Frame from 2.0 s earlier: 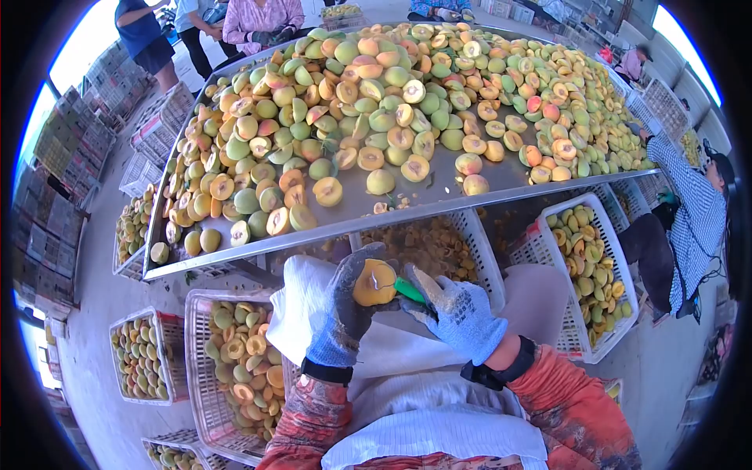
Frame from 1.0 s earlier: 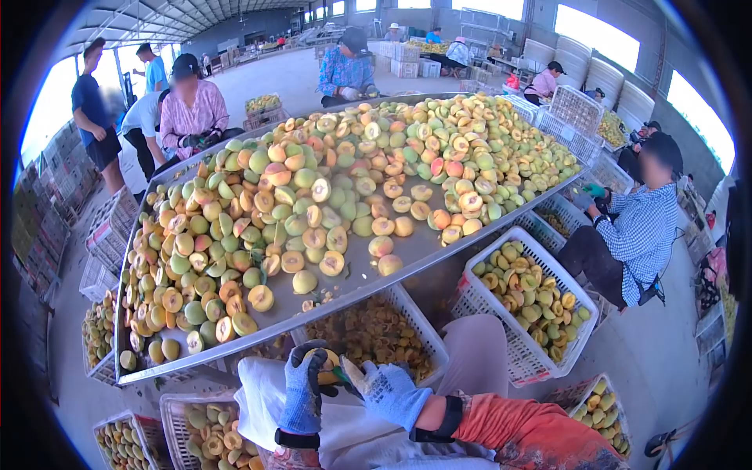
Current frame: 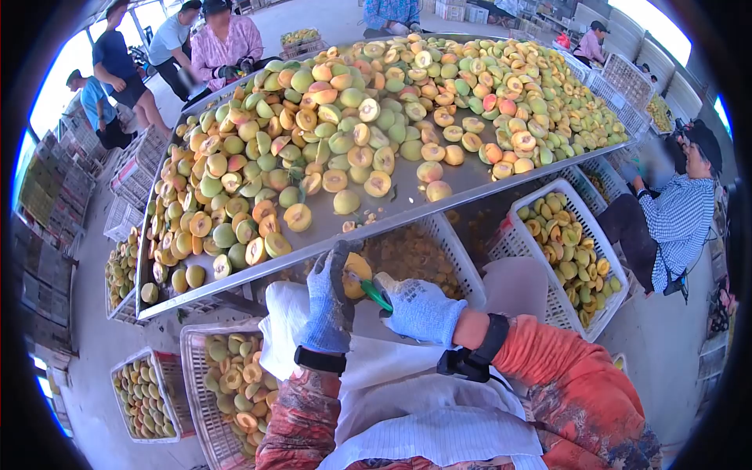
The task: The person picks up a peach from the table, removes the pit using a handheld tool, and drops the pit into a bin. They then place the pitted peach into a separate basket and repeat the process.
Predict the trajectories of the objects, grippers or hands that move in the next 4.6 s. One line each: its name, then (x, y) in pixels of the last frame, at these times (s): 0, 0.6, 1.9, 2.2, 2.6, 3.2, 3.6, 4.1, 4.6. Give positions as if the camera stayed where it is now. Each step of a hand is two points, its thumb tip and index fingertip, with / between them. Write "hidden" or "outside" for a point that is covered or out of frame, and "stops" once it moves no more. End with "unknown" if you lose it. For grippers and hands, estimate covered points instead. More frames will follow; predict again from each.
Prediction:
green-handled pitting tool: (371, 291) (377, 302) (415, 248) (412, 247) (405, 272) (380, 307) (381, 306) (416, 262) (418, 254)
yellow-orange peach half: (355, 276) (366, 275) (352, 237) (388, 246) (371, 273) (368, 284) (358, 275) hidden hidden
left hand: (338, 249)/(349, 243) (354, 250)/(362, 246) (332, 216)/(351, 210) (365, 237)/(381, 225) (379, 273)/(371, 257) (339, 266)/(363, 256) (360, 267)/(353, 250) (254, 236)/(249, 234) (308, 204)/(304, 198)
right hand: (380, 315)/(380, 284) (381, 336)/(386, 315) (410, 272)/(404, 268) (403, 257)/(399, 247) (406, 293)/(412, 270) (393, 326)/(392, 299) (380, 335)/(378, 319) (421, 277)/(424, 252) (422, 270)/(425, 250)

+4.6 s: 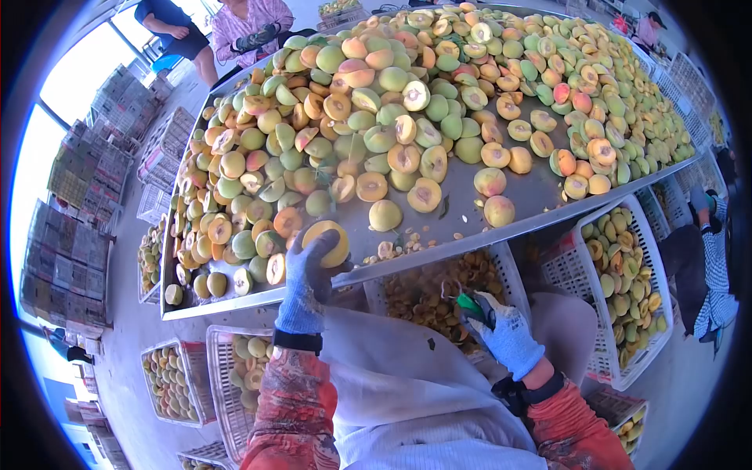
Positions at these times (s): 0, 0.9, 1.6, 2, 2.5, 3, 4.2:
green-handled pitting tool: (464, 302) (386, 371) (405, 358) (416, 351) (417, 355) (396, 361) (402, 354)
yellow-green peach half: (325, 243) (350, 359) (353, 353) (371, 346) (352, 351) (365, 362) (367, 343)
left hand: (330, 236)/(327, 220) (356, 355)/(346, 325) (363, 346)/(335, 318) (354, 328)/(370, 307) (345, 350)/(352, 324) (343, 347)/(365, 331) (342, 333)/(356, 305)
right hand: (466, 322)/(473, 296) (385, 399)/(381, 385) (386, 394)/(390, 363) (408, 380)/(411, 342) (414, 380)/(423, 346) (416, 377)/(411, 347) (403, 379)/(411, 354)

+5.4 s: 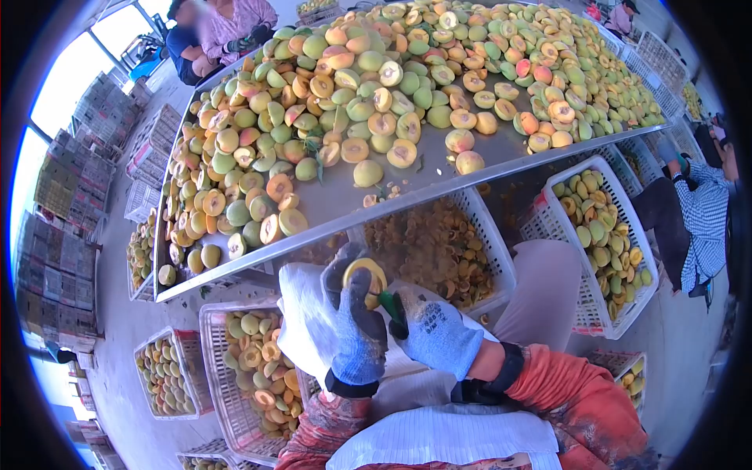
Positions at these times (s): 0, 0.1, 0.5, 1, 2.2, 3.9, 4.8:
green-handled pitting tool: (389, 303) (395, 301) (389, 295) (403, 274) (396, 305) (463, 245) (403, 285)
yellow-green peach half: (364, 282) (368, 283) (355, 275) (382, 265) (379, 280) (390, 254) (392, 260)
left hand: (356, 277)/(352, 254) (362, 278)/(357, 259) (366, 273)/(350, 252) (373, 238)/(368, 225) (376, 254)/(387, 243) (398, 256)/(391, 233) (367, 236)/(392, 229)
right hand: (396, 328)/(395, 301) (400, 321)/(398, 294) (388, 328)/(390, 303) (401, 304)/(408, 287) (398, 339)/(394, 319) (467, 261)/(474, 244) (426, 304)/(418, 275)

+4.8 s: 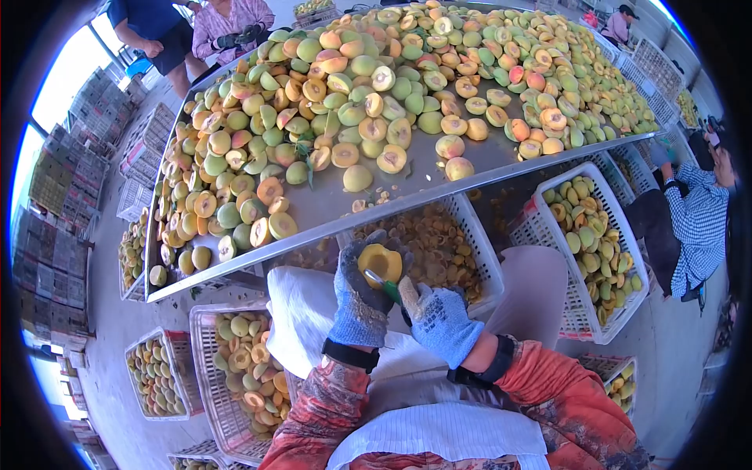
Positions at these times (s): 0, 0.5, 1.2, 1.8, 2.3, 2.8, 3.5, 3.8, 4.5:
green-handled pitting tool: (390, 290) (390, 294) (430, 252) (441, 249) (386, 287) (387, 298) (439, 291) (450, 263) (444, 255)
yellow peach half with orange flesh: (357, 177) (357, 177) (357, 177) (353, 188) (364, 274) (374, 280) (407, 255) (408, 228) hidden
left hand: (355, 242)/(380, 235) (343, 244)/(368, 234) (267, 249)/(261, 233) (340, 175)/(357, 167) (351, 248)/(371, 241) (351, 252)/(368, 246) (405, 221)/(410, 224) (406, 197)/(422, 202) (243, 262)/(236, 257)
right hand: (413, 310)/(404, 281) (404, 312)/(402, 290) (424, 276)/(432, 250) (440, 269)/(446, 242) (391, 306)/(404, 293) (391, 309)/(381, 316) (443, 271)/(426, 293) (466, 240)/(443, 273) (445, 267)/(440, 268)

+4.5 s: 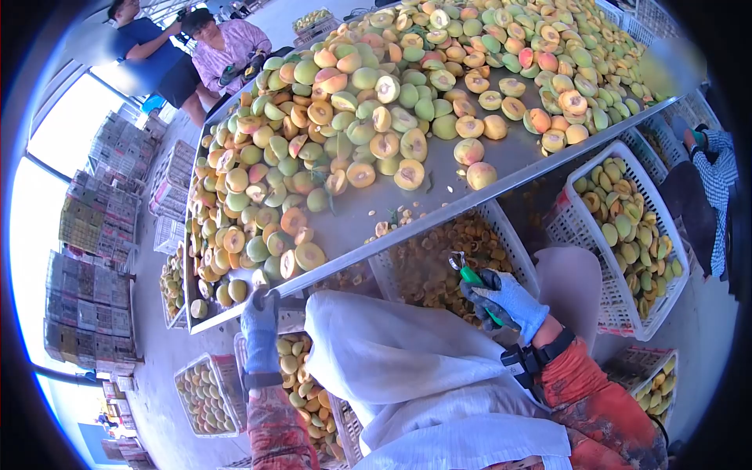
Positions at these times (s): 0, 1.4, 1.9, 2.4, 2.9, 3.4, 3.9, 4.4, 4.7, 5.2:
green-handled pitting tool: (469, 276) (429, 322) (421, 331) (419, 358) (410, 351) (409, 355) (414, 356) (409, 353) (414, 320) (413, 334)
green peach half with yellow flesh: (309, 255) (396, 316) (399, 324) (401, 340) (393, 331) (383, 321) (394, 333) (396, 322) (389, 306) (406, 298)
left hand: (275, 296)/(267, 290) (383, 324)/(396, 300) (370, 315)/(390, 293) (382, 329)/(389, 312) (389, 326)/(379, 292) (390, 328)/(378, 292) (382, 327)/(387, 303) (391, 323)/(382, 298) (372, 298)/(379, 281) (386, 283)/(390, 271)
right hand: (470, 289)/(467, 289) (427, 343)/(437, 316) (440, 346)/(436, 316) (427, 377)/(427, 352) (403, 385)/(401, 370) (416, 380)/(406, 359) (410, 375)/(415, 347) (405, 376)/(407, 343) (419, 347)/(425, 321) (406, 365)/(413, 354)

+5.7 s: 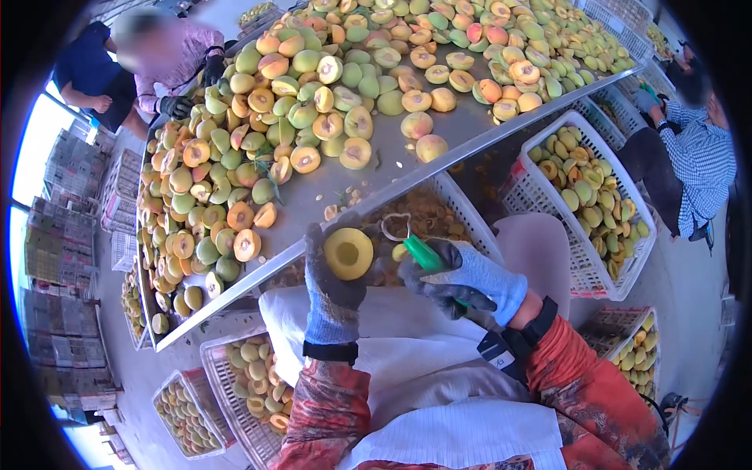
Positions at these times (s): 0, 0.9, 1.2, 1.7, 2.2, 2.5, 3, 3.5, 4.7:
green-handled pitting tool: (418, 250) (436, 262) (383, 278) (364, 302) (365, 335) (372, 305) (379, 305) (405, 284) (410, 264)
orange peach half: (247, 244) (266, 228) (259, 258) (321, 310) (331, 323) (338, 298) (358, 280) (376, 261) (354, 255)
left hand: (314, 228)/(347, 217) (273, 237)/(256, 224) (244, 250)/(269, 235) (306, 296)/(318, 271) (309, 300)/(318, 279) (317, 278)/(323, 258) (333, 260)/(339, 254) (359, 233)/(376, 230) (327, 233)/(346, 223)
right hand: (421, 289)/(418, 269) (436, 284)/(442, 258) (387, 304)/(393, 270) (387, 325)/(369, 282) (367, 357)/(370, 327) (385, 328)/(387, 294) (387, 332)/(391, 298) (411, 313)/(397, 301) (423, 280)/(428, 249)

